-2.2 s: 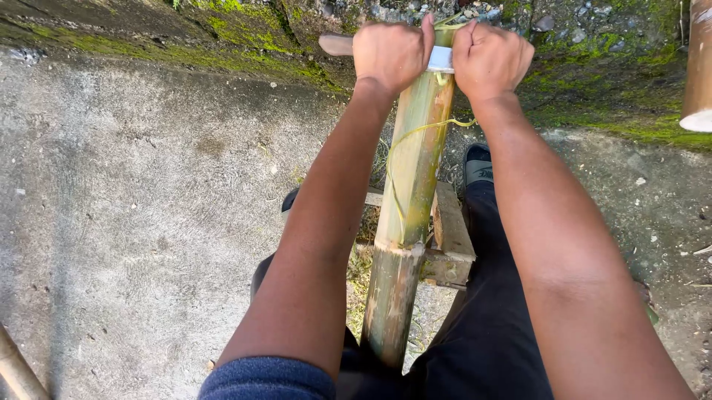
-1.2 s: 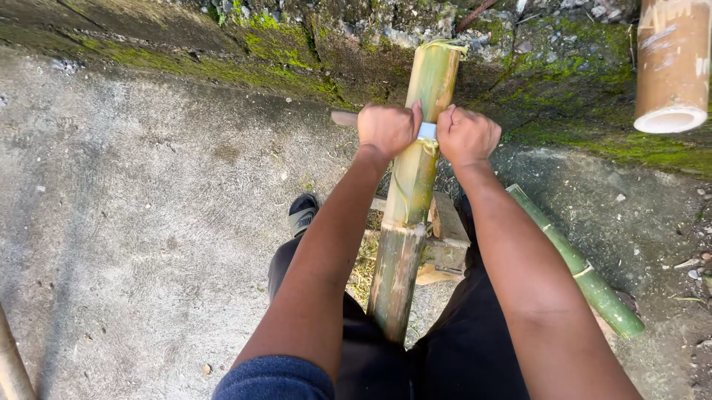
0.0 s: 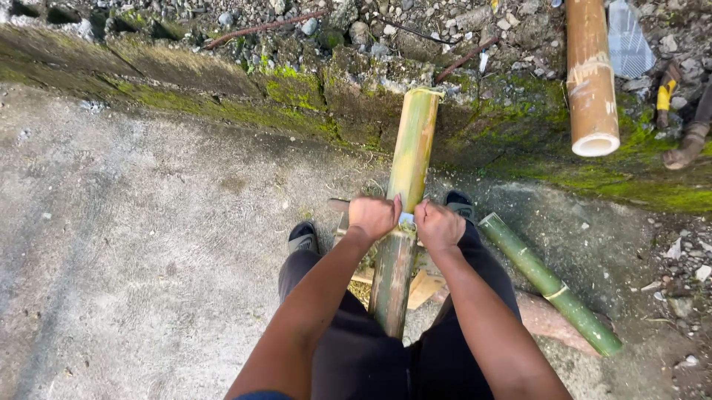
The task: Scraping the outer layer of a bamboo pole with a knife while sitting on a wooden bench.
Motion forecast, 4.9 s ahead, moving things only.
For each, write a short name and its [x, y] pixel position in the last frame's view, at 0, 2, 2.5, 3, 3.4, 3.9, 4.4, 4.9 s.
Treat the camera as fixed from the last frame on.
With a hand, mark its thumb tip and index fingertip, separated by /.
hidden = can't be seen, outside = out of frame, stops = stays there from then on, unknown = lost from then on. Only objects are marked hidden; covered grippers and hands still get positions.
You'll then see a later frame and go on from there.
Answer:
knife with dark wooden handle: [402, 218] [424, 91] [424, 93] [424, 95] [423, 97] [419, 110] [416, 139] [412, 188]
left hand: [399, 198]/[384, 219] [423, 71]/[410, 83] [422, 70]/[410, 83] [421, 71]/[409, 88] [419, 73]/[406, 92] [419, 84]/[402, 110] [413, 116]/[400, 140] [407, 166]/[394, 189]

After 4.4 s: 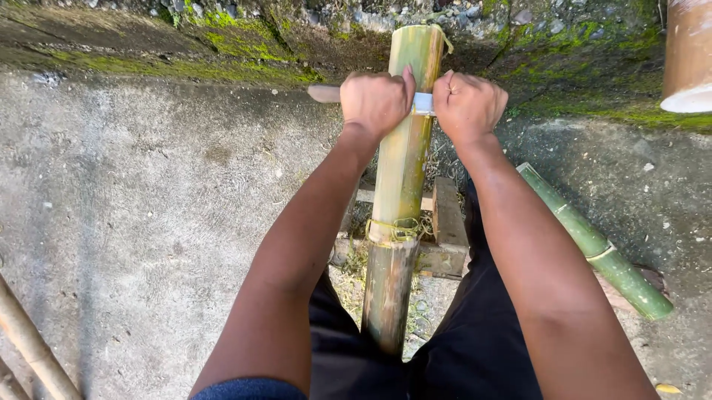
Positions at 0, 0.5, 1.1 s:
knife with dark wooden handle: [416, 102] [412, 178] [406, 227]
left hand: [410, 70]/[393, 105] [403, 149]/[388, 179] [394, 201]/[382, 223]
right hand: [447, 73]/[451, 93] [438, 150]/[442, 169] [431, 201]/[437, 218]

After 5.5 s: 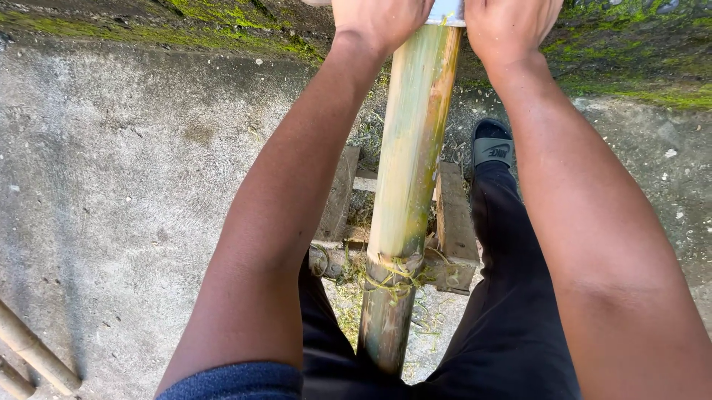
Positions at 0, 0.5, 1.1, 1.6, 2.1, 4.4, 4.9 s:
knife with dark wooden handle: hidden hidden [428, 62] [417, 126] [406, 249] hidden hidden

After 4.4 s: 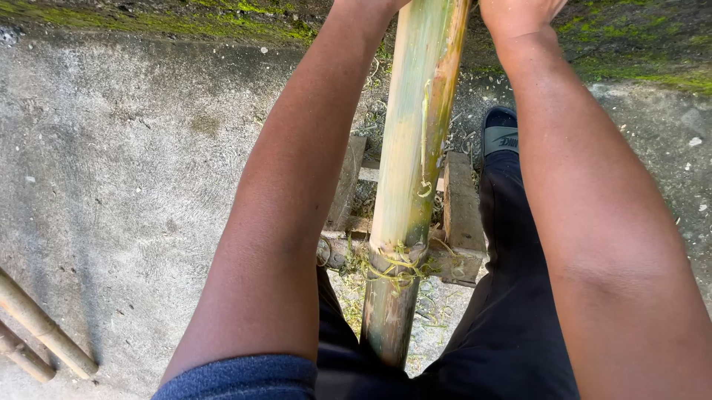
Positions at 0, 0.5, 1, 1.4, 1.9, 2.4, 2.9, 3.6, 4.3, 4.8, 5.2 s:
knife with dark wooden handle: hidden hidden [436, 39] [433, 122] [411, 244] [404, 274] [415, 125] [409, 217] [414, 164] [402, 250] [401, 259]

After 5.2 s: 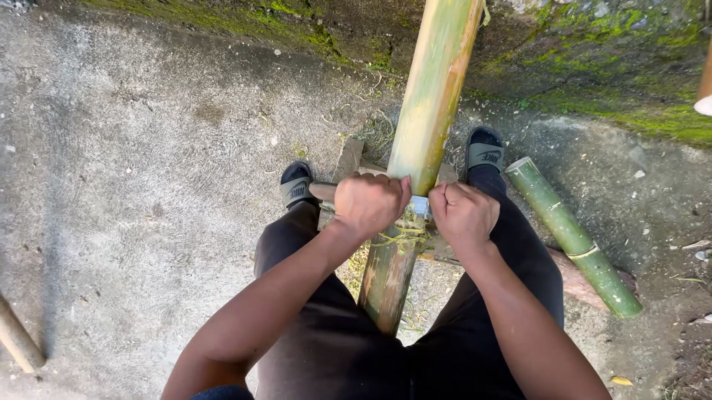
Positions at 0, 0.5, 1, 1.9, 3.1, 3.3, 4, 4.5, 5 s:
knife with dark wooden handle: [412, 204] [407, 240] [38, 292] [529, 129] [507, 227] [503, 219] [501, 199] [475, 214] [447, 253]
left hand: [409, 180]/[390, 198] [409, 225]/[384, 235] [254, 260]/[189, 268] [523, 109]/[517, 112] [461, 113]/[448, 35] [436, 63]/[401, 78] [383, 70]/[370, 97] [245, 318]/[242, 318] [238, 286]/[237, 286]
right hand: [441, 182]/[448, 203] [434, 216]/[451, 240] [508, 196]/[510, 196] [501, 153]/[474, 162] [462, 247]/[470, 245] [466, 242]/[470, 239] [471, 218]/[471, 215] [448, 232]/[447, 228] [420, 266]/[418, 268]

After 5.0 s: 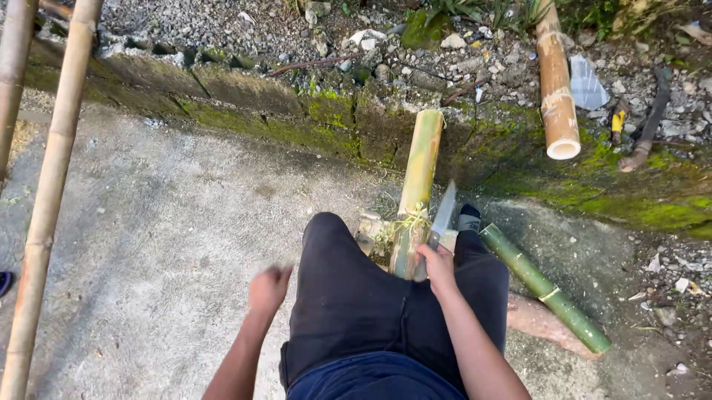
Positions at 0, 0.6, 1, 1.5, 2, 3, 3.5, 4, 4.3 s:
knife with dark wooden handle: [436, 233] [446, 233] [408, 197] [431, 125] [433, 106] [431, 121] [425, 171] [418, 208] [420, 155]
left hand: [291, 268]/[286, 278] [428, 273]/[428, 254] [397, 211]/[386, 217] [420, 119]/[403, 113] [443, 95]/[418, 102] [431, 104]/[417, 117] [427, 155]/[411, 167] [419, 191]/[403, 202] [422, 143]/[403, 155]
right hand: [420, 245]/[419, 249] [434, 242]/[424, 251] [455, 211]/[456, 220] [449, 110]/[456, 125] [448, 88]/[450, 106] [449, 110]/[449, 123] [444, 161]/[444, 172] [436, 194]/[437, 207] [440, 142]/[441, 160]

